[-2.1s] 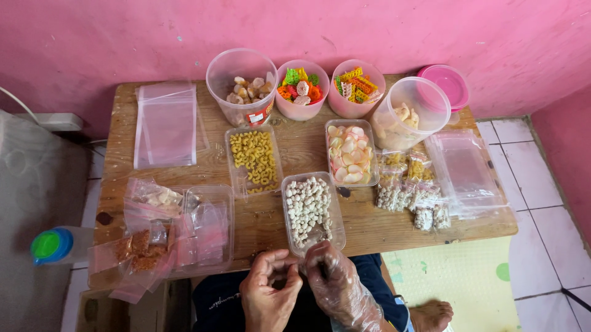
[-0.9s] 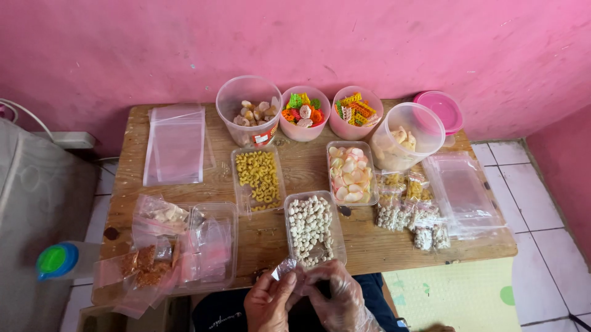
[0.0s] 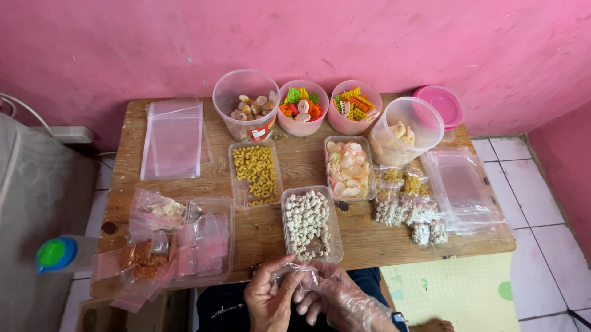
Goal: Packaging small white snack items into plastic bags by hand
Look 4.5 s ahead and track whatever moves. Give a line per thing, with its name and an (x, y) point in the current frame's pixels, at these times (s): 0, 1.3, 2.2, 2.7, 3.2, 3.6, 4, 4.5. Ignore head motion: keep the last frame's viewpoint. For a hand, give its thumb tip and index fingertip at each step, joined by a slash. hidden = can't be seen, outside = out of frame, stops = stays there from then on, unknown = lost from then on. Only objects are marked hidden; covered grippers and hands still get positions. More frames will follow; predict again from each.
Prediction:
small clear zip bag for white snacks: (297, 275) (287, 268) (272, 257) (270, 255) (272, 252) (276, 252) (270, 254) (269, 254)
clear plastic spoon: (318, 248) (318, 248) (323, 245) (318, 248) (319, 249) (300, 254) (323, 246) (318, 249)
left hand: (300, 274)/(291, 260) (299, 272)/(284, 252) (272, 253)/(262, 242) (272, 252)/(262, 244) (275, 249)/(264, 241) (272, 251)/(265, 234) (271, 257)/(257, 234) (268, 257)/(256, 235)
right hand: (299, 276)/(291, 277) (302, 270)/(298, 260) (349, 234)/(348, 232) (332, 244)/(332, 241) (338, 242)/(338, 238) (326, 260)/(313, 255) (345, 238)/(341, 237) (333, 246)/(330, 241)

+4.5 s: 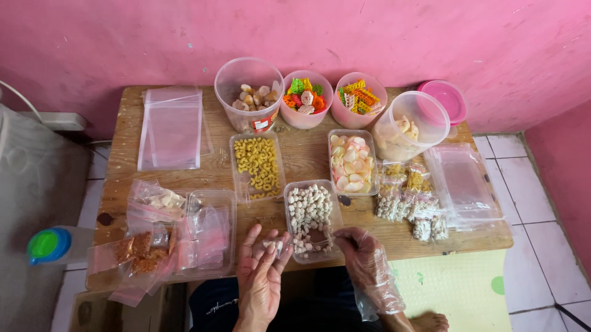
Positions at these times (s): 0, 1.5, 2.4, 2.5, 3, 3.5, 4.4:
small clear zip bag for white snacks: (272, 247) (290, 249) (292, 252) (292, 254) (295, 252) (299, 256) (279, 261)
clear plastic spoon: (321, 243) (322, 246) (308, 258) (311, 264) (314, 258) (312, 258) (327, 239)
left hand: (271, 250)/(259, 228) (309, 258)/(286, 227) (294, 255)/(286, 229) (292, 255)/(283, 229) (284, 249)/(290, 234) (291, 250)/(299, 239) (267, 245)/(276, 247)
right hand: (336, 239)/(333, 235) (342, 240)/(340, 234) (326, 274)/(324, 264) (333, 278)/(328, 269) (338, 265)/(336, 261) (327, 260)/(323, 260) (346, 224)/(346, 224)

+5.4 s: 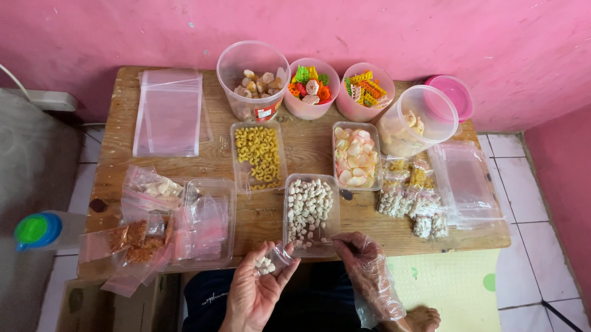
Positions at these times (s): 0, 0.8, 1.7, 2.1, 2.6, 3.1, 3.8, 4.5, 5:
small clear zip bag for white snacks: (272, 261) (267, 256) (293, 244) (311, 238) (310, 231) (307, 231) (302, 231) (300, 238) (302, 239)
clear plastic spoon: (320, 243) (319, 240) (326, 235) (334, 228) (342, 229) (341, 237) (340, 241) (332, 241) (334, 240)
left hand: (263, 246)/(268, 247) (264, 244)/(262, 238) (295, 231)/(290, 224) (304, 221)/(312, 218) (321, 236)/(313, 214) (309, 234)/(306, 218) (311, 239)/(302, 219) (304, 235)/(307, 223) (307, 237)/(310, 226)
right hand: (335, 243)/(333, 240) (334, 238)/(330, 234) (348, 232)/(342, 229) (356, 226)/(351, 222) (364, 234)/(358, 229) (365, 241)/(361, 238) (366, 246)/(363, 243) (366, 246)/(357, 240) (365, 244)/(359, 239)

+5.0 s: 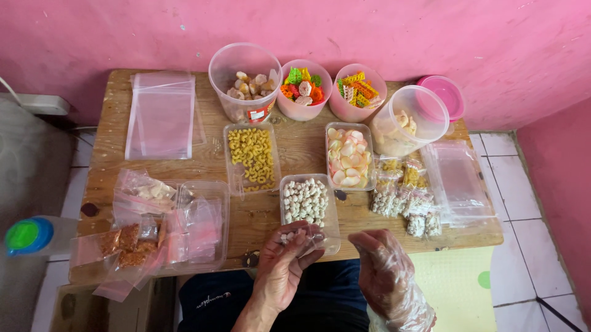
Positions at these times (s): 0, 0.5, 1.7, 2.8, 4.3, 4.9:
small clear zip bag for white snacks: (297, 239) (296, 238) (276, 235) (284, 241) (293, 242) (285, 240)
left hand: (302, 236)/(305, 226) (300, 235)/(302, 225) (275, 230)/(277, 220) (288, 232)/(291, 225) (290, 235)/(293, 225) (286, 234)/(288, 224)
right hand: (359, 242)/(353, 237) (360, 242)/(353, 235) (344, 232)/(340, 229) (354, 222)/(346, 220) (354, 233)/(345, 232) (356, 225)/(337, 223)

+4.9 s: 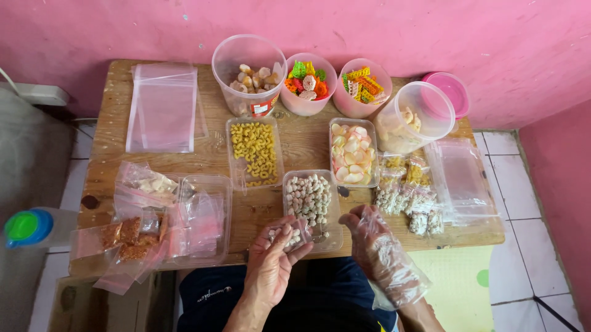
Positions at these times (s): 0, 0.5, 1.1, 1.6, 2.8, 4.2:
small clear zip bag for white snacks: (287, 236) (288, 235) (289, 236) (293, 238) (299, 241) (314, 241)
left hand: (289, 230)/(290, 220) (287, 228)/(290, 222) (288, 228)/(289, 223) (290, 229)/(293, 224) (290, 230)/(298, 222) (302, 238)/(311, 226)
right hand: (360, 223)/(341, 221) (346, 223)/(343, 225) (362, 218)/(354, 218) (355, 215)/(349, 216) (348, 221)/(342, 218) (330, 233)/(332, 238)

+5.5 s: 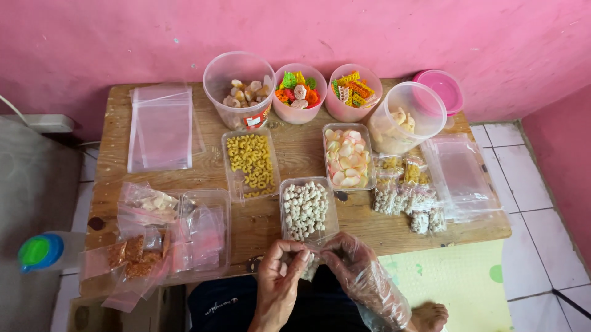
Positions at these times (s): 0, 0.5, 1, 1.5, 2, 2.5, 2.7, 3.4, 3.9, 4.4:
small clear zip bag for white snacks: (308, 261) (311, 261) (312, 265) (317, 265) (315, 270) (317, 268) (317, 267) (361, 254) (403, 224) (403, 220)
left hand: (305, 253)/(304, 251) (306, 260)/(296, 247) (306, 263)/(299, 244) (311, 265)/(299, 246) (310, 268)/(302, 251) (310, 266)/(304, 258) (312, 266)/(295, 256) (299, 255)/(292, 246) (273, 251)/(263, 239) (269, 248)/(259, 236)
right hand: (324, 252)/(327, 257) (325, 258)/(327, 259) (325, 261)/(324, 259) (326, 257)/(328, 262) (323, 264)/(328, 268) (326, 261)/(330, 267) (330, 257)/(333, 264) (370, 236)/(368, 250) (393, 218)/(400, 213) (385, 228)/(396, 215)

